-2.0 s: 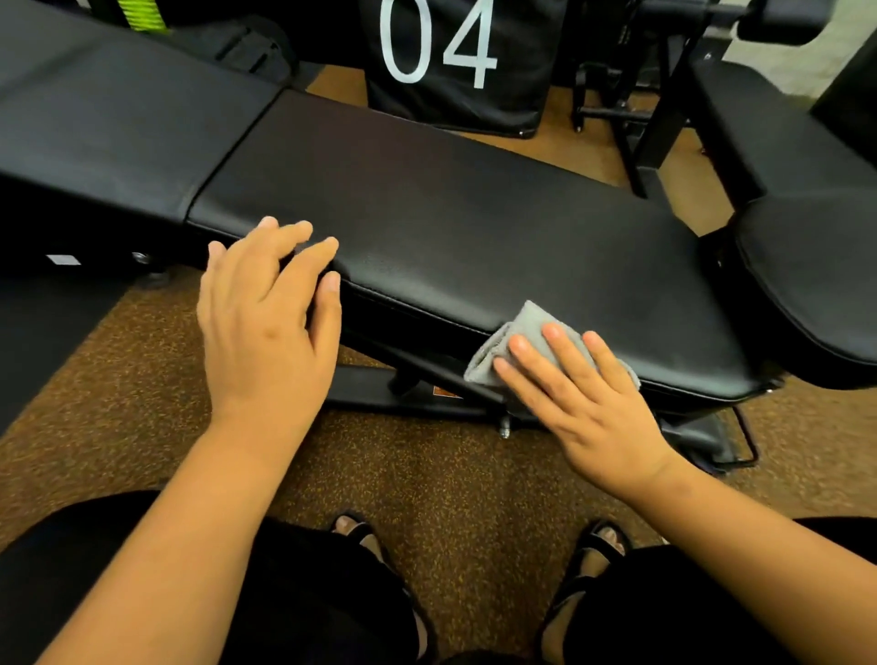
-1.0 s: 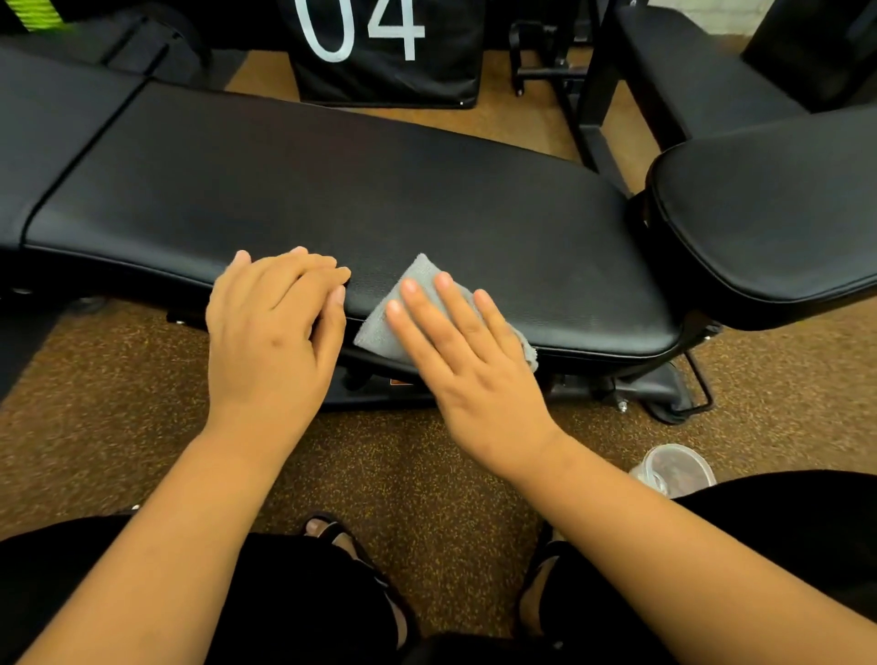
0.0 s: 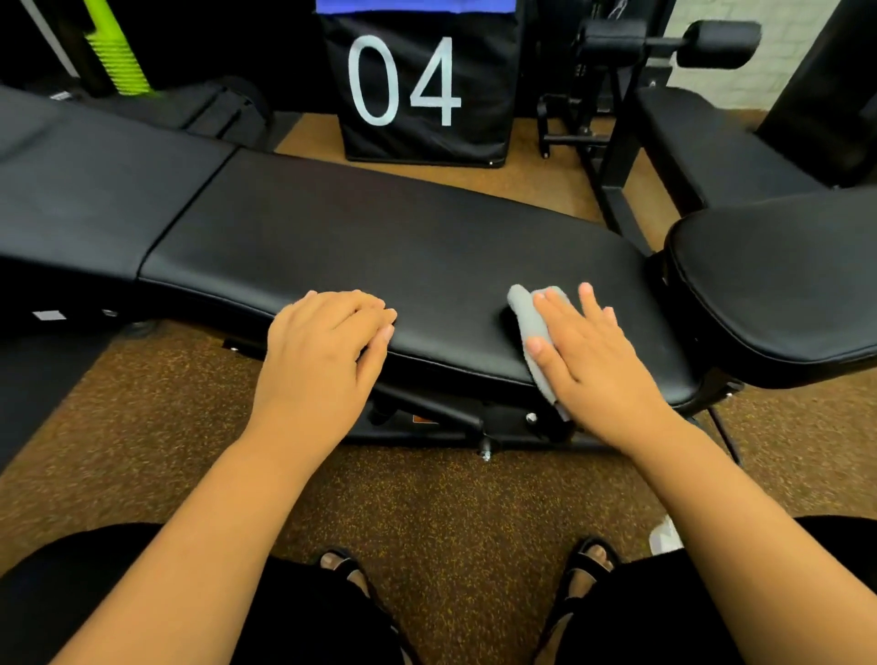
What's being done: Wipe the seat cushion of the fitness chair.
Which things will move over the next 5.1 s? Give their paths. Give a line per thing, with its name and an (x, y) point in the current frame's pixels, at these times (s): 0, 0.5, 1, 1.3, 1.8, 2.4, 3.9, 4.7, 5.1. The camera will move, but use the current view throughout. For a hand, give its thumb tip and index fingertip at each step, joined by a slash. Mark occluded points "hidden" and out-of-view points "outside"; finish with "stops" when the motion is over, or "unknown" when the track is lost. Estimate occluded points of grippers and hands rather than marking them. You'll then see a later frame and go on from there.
small grey towel: (534, 332) (460, 294) (334, 286) (397, 235) (336, 220) (320, 200) (269, 253) (365, 183) (284, 204)
left hand: (382, 326)/(390, 317) (245, 274)/(253, 261) (207, 251)/(222, 241) (140, 218)/(153, 213) (151, 228)/(165, 221) stops
right hand: (533, 338)/(535, 298) (465, 290)/(459, 257) (341, 284)/(331, 244) (403, 233)/(410, 211) (340, 213)/(347, 187) (317, 194)/(324, 177) (276, 259)/(265, 213) (364, 175)/(377, 172) (290, 198)/(289, 170)

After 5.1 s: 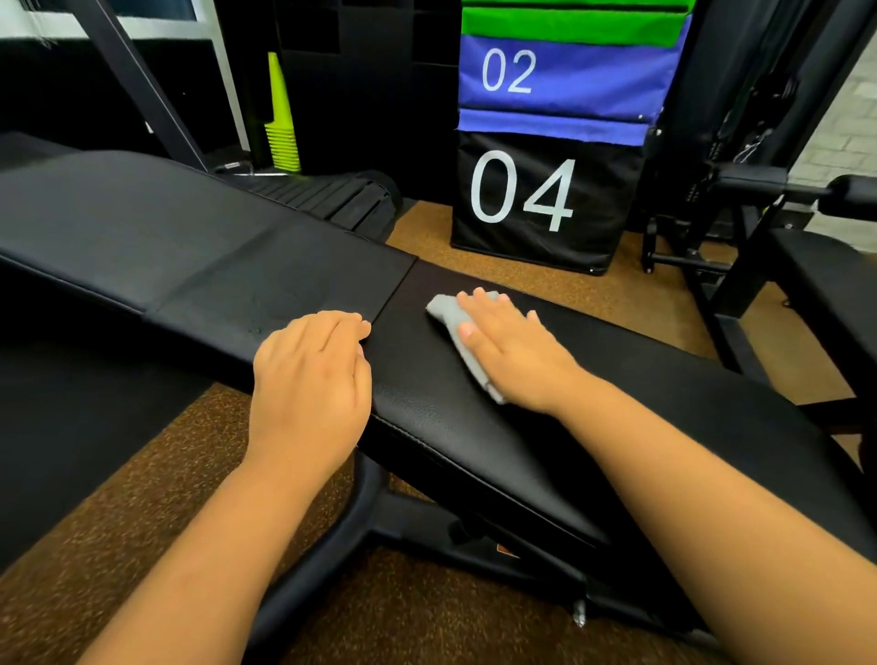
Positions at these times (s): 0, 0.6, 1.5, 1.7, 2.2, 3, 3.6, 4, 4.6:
small grey towel: (455, 325) (439, 284) (434, 316) (419, 292) (291, 362) (221, 312) (297, 276) (329, 249) (318, 246)
left hand: (350, 344)/(361, 334) (351, 343)/(363, 332) (350, 348)/(364, 335) (351, 348)/(364, 335) (187, 392)/(167, 387) (191, 326)/(203, 352) (180, 318)/(197, 356) (184, 320)/(187, 353) (187, 319)/(203, 353)
right hand: (468, 324)/(464, 292) (444, 282)/(443, 261) (446, 319)/(439, 286) (424, 295)/(433, 278) (289, 371)/(298, 306) (221, 313)/(235, 268) (283, 279)/(313, 263) (326, 245)/(341, 231) (343, 250)/(332, 212)

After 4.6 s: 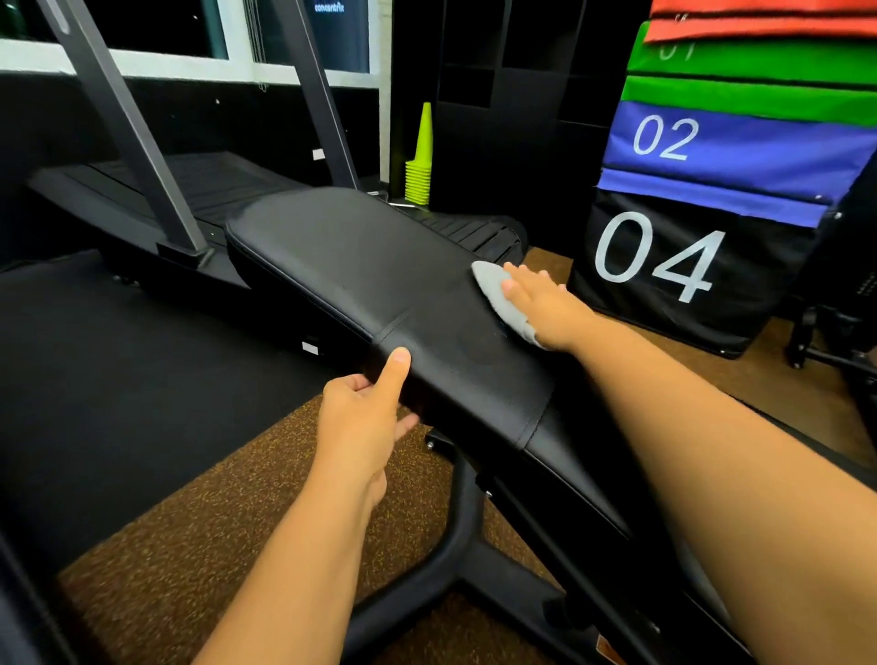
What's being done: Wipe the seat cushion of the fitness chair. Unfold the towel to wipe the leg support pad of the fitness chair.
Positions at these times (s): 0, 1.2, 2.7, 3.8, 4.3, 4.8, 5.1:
small grey towel: (499, 293) (488, 310) (669, 409) (700, 445) (616, 459) (628, 334) (585, 422)
left hand: (404, 347)/(392, 375) (410, 343)/(385, 369) (598, 388)/(548, 386) (594, 383)/(599, 405) (602, 377)/(631, 379) (579, 325)/(612, 312) (536, 436)/(553, 434)
right hand: (524, 302)/(517, 265) (500, 294)/(501, 275) (761, 349)/(714, 327) (751, 313)/(770, 332) (697, 347)/(662, 321) (658, 374)/(661, 356) (630, 481)/(624, 465)

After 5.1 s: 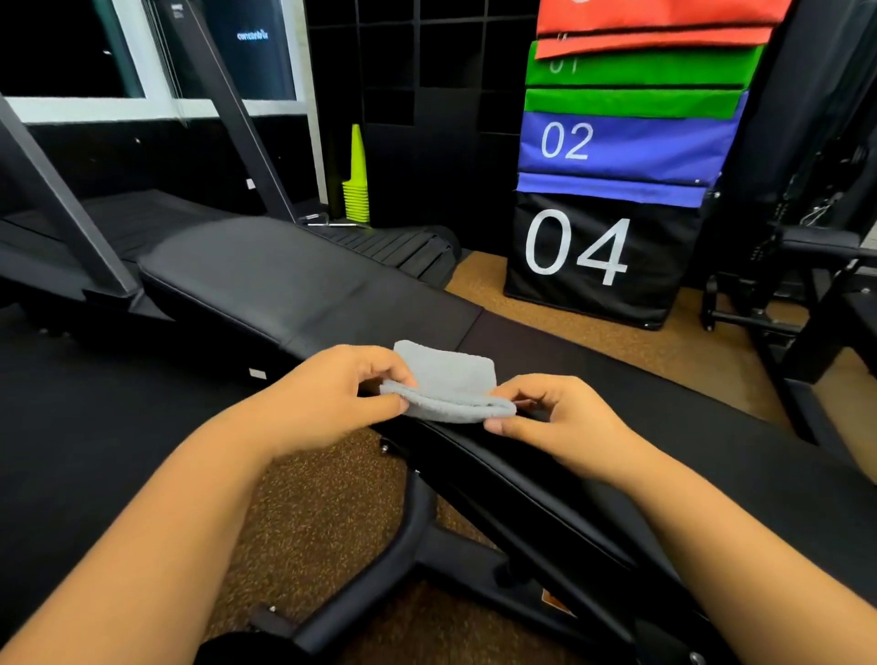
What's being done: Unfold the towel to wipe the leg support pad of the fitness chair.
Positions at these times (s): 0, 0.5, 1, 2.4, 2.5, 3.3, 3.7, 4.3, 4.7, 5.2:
small grey towel: (447, 384) (437, 368) (410, 307) (437, 380) (431, 386) (439, 368) (433, 372) (357, 317) (303, 318) (278, 286)
left hand: (408, 400)/(419, 396) (417, 345)/(409, 326) (334, 357)/(333, 343) (377, 373)/(332, 356) (376, 373)/(331, 355) (376, 372)/(326, 349) (378, 372)/(327, 351) (304, 341)/(256, 317) (304, 344)/(260, 331) (305, 344)/(265, 334)
right hand: (488, 425)/(483, 413) (471, 368)/(441, 344) (427, 312)/(411, 292) (454, 393)/(436, 375) (446, 405)/(432, 387) (451, 377)/(433, 361) (451, 386)/(436, 359) (374, 320)/(349, 298) (326, 323)/(294, 302) (293, 293)/(276, 268)

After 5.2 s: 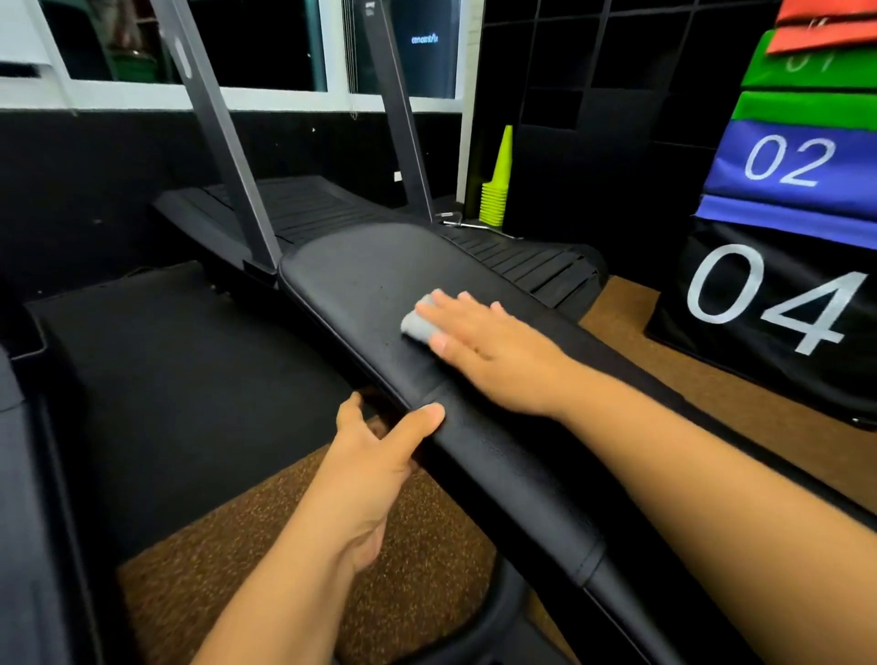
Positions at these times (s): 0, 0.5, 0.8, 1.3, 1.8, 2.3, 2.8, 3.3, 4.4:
small grey towel: (421, 322) (423, 387) (391, 316) (343, 314) (331, 337) (333, 334) (374, 264) (442, 271) (369, 261)
left hand: (441, 412)/(393, 379) (389, 418)/(364, 387) (337, 375)/(350, 376) (309, 360)/(315, 364) (273, 298)/(272, 292) (271, 298)/(278, 279) (310, 281)/(281, 276) (307, 293)/(277, 280) (313, 290)/(282, 282)
right hand: (437, 337)/(422, 298) (451, 410)/(412, 363) (408, 319)/(387, 290) (361, 319)/(339, 288) (349, 344)/(317, 310) (357, 354)/(320, 313) (384, 275)/(374, 248) (443, 279)/(453, 261) (382, 272)/(377, 245)

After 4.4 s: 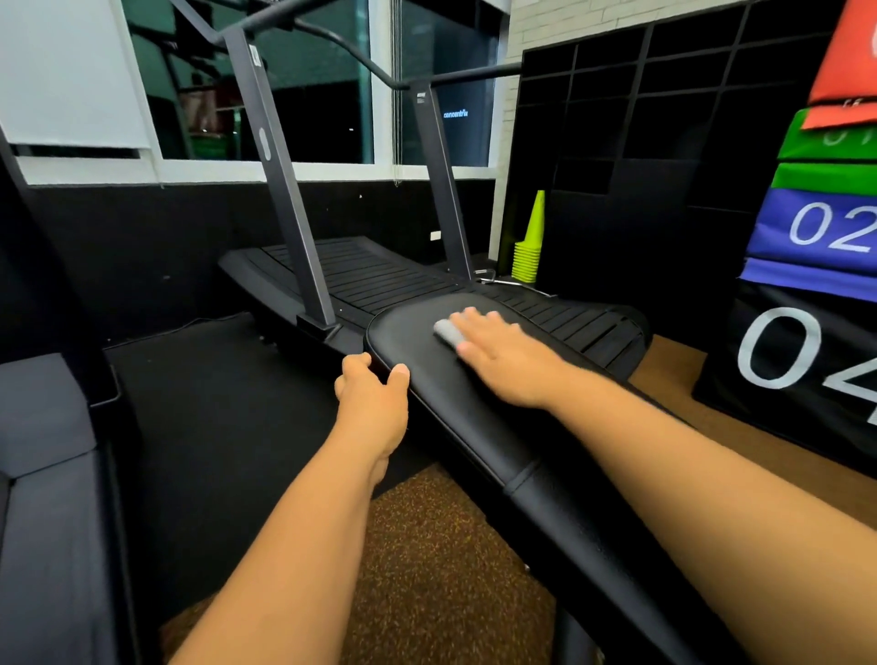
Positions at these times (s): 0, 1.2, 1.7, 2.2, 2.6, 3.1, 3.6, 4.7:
small grey towel: (448, 332) (434, 306) (446, 300) (441, 293) (438, 293) (444, 293) (418, 298) (410, 429)
left hand: (399, 359)/(367, 350) (377, 344)/(356, 335) (378, 343)/(357, 336) (378, 344)/(357, 336) (379, 345)/(358, 335) (378, 344)/(357, 335) (378, 344)/(359, 336) (333, 460)/(363, 461)
right hand: (463, 343)/(454, 316) (442, 313)/(438, 290) (455, 306)/(451, 286) (448, 296)/(437, 286) (444, 289)/(431, 283) (450, 288)/(440, 284) (430, 295)/(417, 287) (416, 448)/(419, 462)

